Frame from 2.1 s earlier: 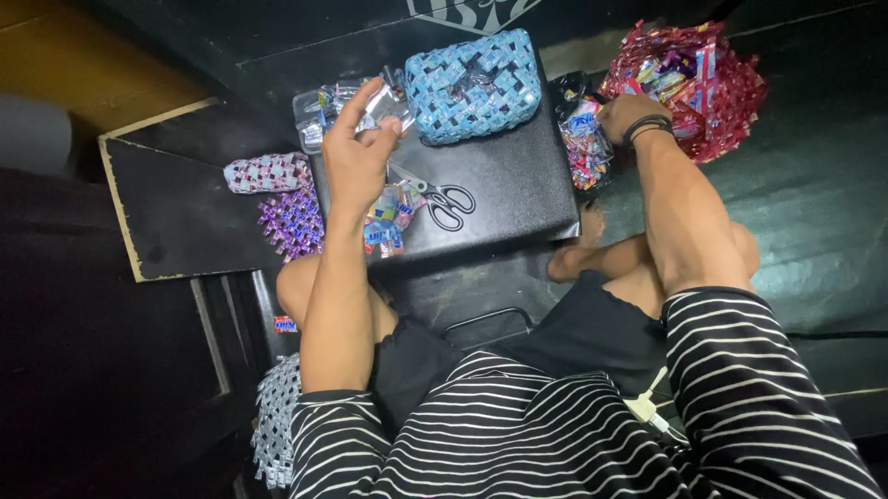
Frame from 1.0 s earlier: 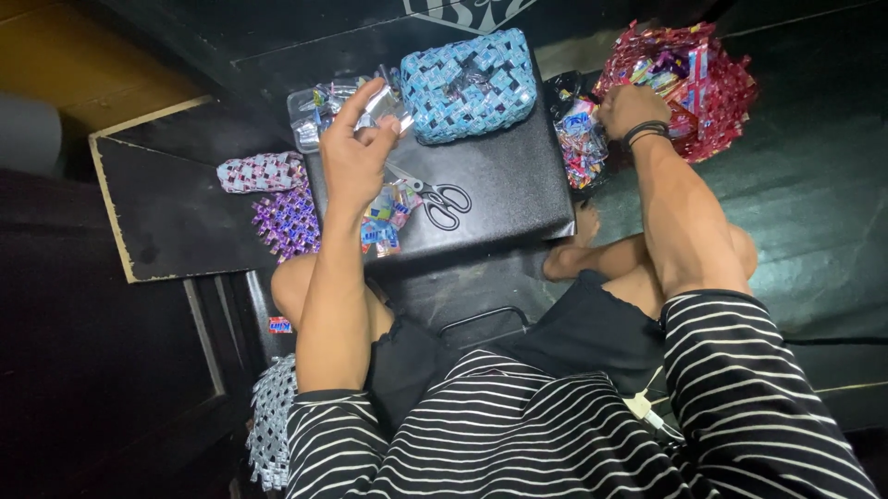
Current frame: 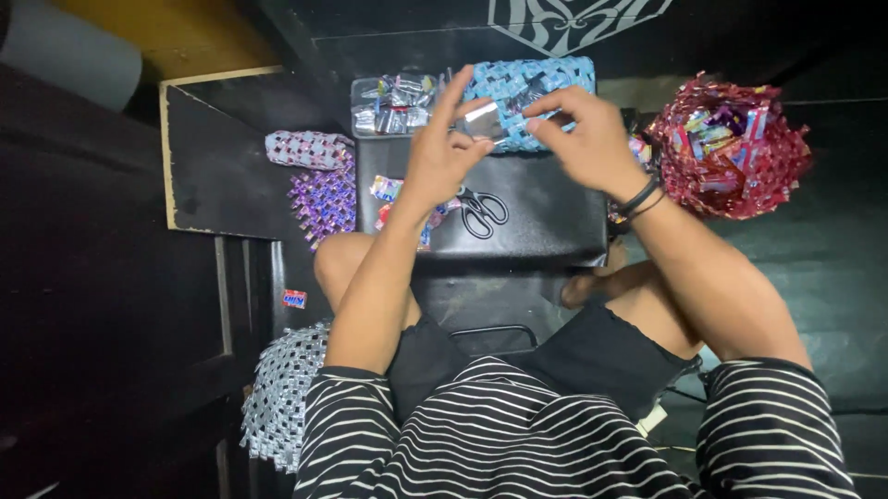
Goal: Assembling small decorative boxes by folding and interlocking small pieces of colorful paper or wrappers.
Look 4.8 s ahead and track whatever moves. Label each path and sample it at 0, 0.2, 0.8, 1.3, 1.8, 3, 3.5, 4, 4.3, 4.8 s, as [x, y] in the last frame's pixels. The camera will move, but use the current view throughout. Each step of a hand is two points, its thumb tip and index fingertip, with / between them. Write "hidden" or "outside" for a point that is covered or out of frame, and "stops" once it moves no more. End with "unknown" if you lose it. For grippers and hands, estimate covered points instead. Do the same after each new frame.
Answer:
silver foil candy wrapper: [483, 122] [500, 123] [507, 113] [500, 112] [506, 115] [505, 116] [503, 121] [503, 122] [499, 117] [509, 120]
left hand: [486, 151]/[469, 73] [494, 156]/[499, 88] [509, 132]/[481, 73] [496, 129]/[490, 122] [500, 135]/[496, 121] [505, 134]/[499, 124] [500, 137]/[494, 127] [502, 136]/[498, 129] [500, 135]/[488, 132] [508, 149]/[498, 139]
right hand: [535, 128]/[532, 115] [519, 121]/[525, 111] [519, 118]/[521, 113] [508, 125]/[510, 108] [512, 121]/[514, 117] [513, 129]/[516, 119] [510, 131]/[513, 125] [511, 130]/[515, 132] [513, 126]/[518, 130] [514, 124]/[515, 124]

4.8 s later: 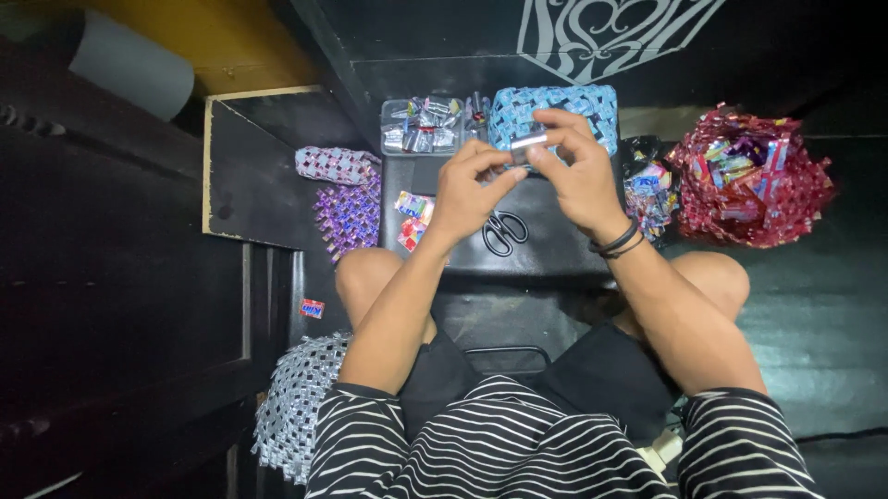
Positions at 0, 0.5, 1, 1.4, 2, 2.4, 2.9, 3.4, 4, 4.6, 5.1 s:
left hand: [523, 175]/[513, 164] [509, 155]/[508, 157] [518, 159]/[512, 160] [508, 153]/[509, 161] [515, 164]/[511, 160] [511, 157]/[511, 152] [515, 161]/[509, 156] stops

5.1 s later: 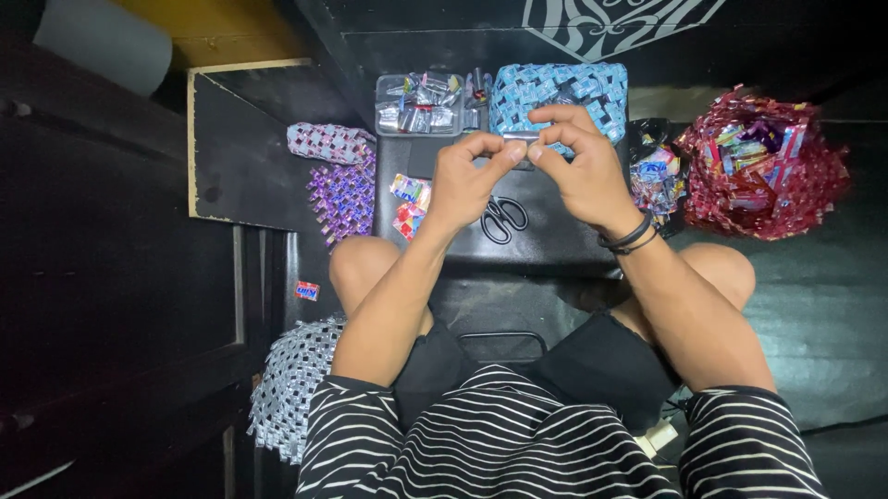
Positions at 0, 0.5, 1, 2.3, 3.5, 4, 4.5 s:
right hand: [532, 151]/[535, 156] [534, 154]/[532, 161] [532, 156]/[532, 167] [535, 149]/[532, 145] [533, 155]/[535, 153] [535, 160]/[534, 153] [541, 145]/[536, 138]

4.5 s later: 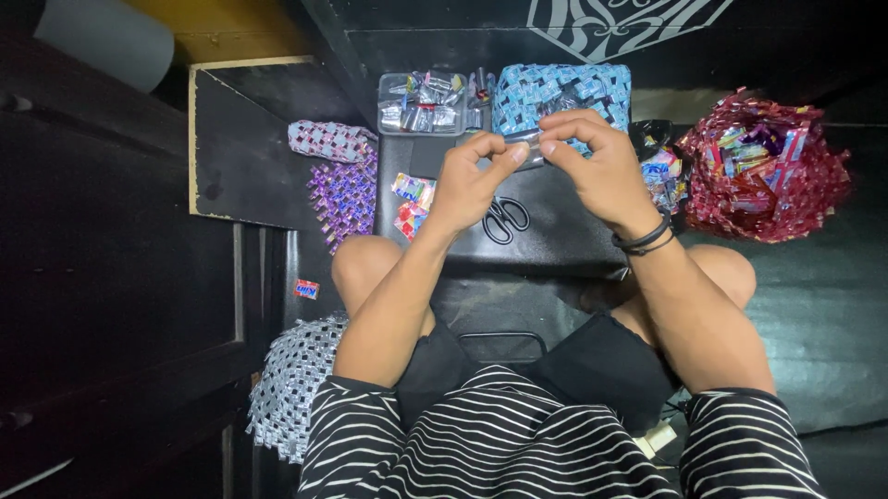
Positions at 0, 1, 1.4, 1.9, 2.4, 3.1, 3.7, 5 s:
left hand: [526, 154]/[510, 171] [528, 157]/[522, 165] [531, 156]/[524, 159] [531, 155]/[528, 158] [533, 160]/[523, 169] [537, 159]/[524, 178] [528, 145]/[518, 161] [527, 155]/[518, 150]
right hand: [544, 145]/[539, 137] [537, 154]/[536, 157] [536, 152]/[539, 155] [541, 146]/[540, 149] [540, 151]/[540, 156] [537, 154]/[538, 155] [541, 142]/[539, 143] [537, 148]/[540, 146]

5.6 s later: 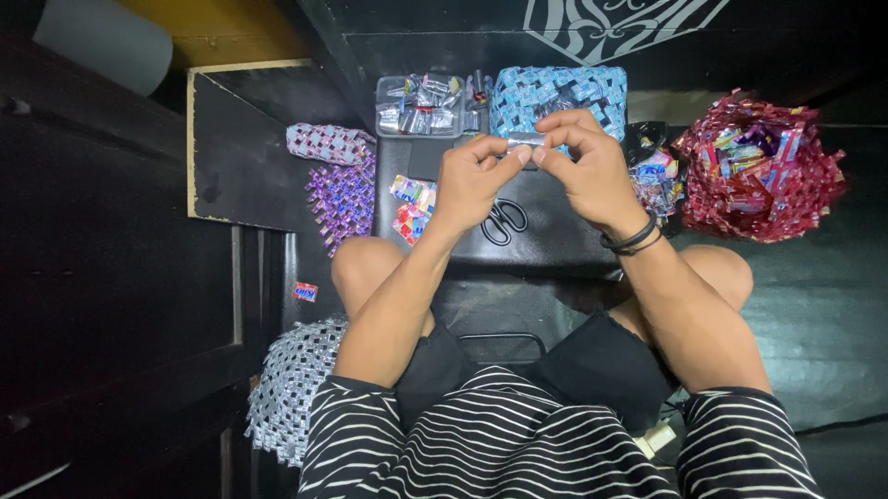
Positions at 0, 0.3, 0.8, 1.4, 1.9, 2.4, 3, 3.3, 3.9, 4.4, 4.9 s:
silver foil candy wrapper: [524, 140] [526, 142] [529, 147] [527, 147] [533, 147] [547, 141] [547, 172] [542, 160] [538, 168] [532, 201] [533, 159]
left hand: [528, 159]/[521, 153] [531, 157]/[523, 160] [536, 166]/[523, 169] [533, 171]/[517, 163] [534, 173]/[517, 165] [541, 190]/[533, 184] [546, 189]/[536, 145] [547, 190]/[519, 120] [541, 186]/[532, 158] [516, 188]/[508, 204] [521, 166]/[524, 171]
right hand: [535, 154]/[539, 157] [539, 151]/[540, 160] [540, 158]/[540, 165] [537, 164]/[537, 159] [539, 159]/[540, 156] [563, 144]/[561, 144] [561, 162]/[555, 163] [560, 152]/[553, 151] [552, 157]/[548, 157] [557, 184]/[554, 198] [544, 161]/[551, 160]

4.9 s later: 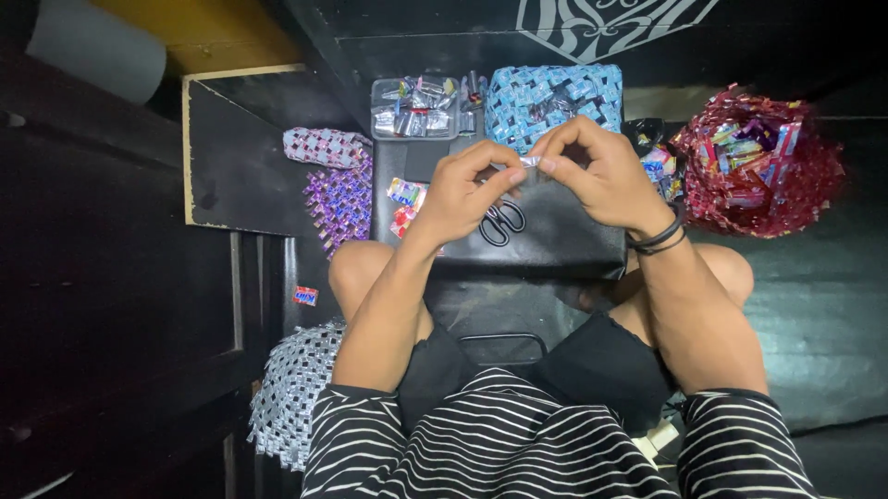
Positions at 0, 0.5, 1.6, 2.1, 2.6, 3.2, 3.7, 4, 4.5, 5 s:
silver foil candy wrapper: [530, 162] [523, 156] [527, 147] [525, 149] [525, 145] [524, 145] [524, 143] [521, 147] [527, 148] [519, 150]
left hand: [518, 169]/[521, 174] [517, 167]/[522, 140] [511, 155]/[513, 140] [518, 162]/[517, 139] [513, 155]/[512, 138] [509, 154]/[512, 128] [507, 154]/[508, 134] [513, 155]/[513, 135] [514, 155]/[516, 143] [521, 159]/[519, 140]
right hand: [541, 163]/[548, 163] [535, 161]/[535, 154] [545, 153]/[551, 135] [538, 151]/[542, 140] [534, 160]/[541, 133] [544, 148]/[552, 131] [539, 155]/[547, 131] [538, 152]/[544, 136] [538, 154]/[540, 136] [538, 155]/[540, 143]

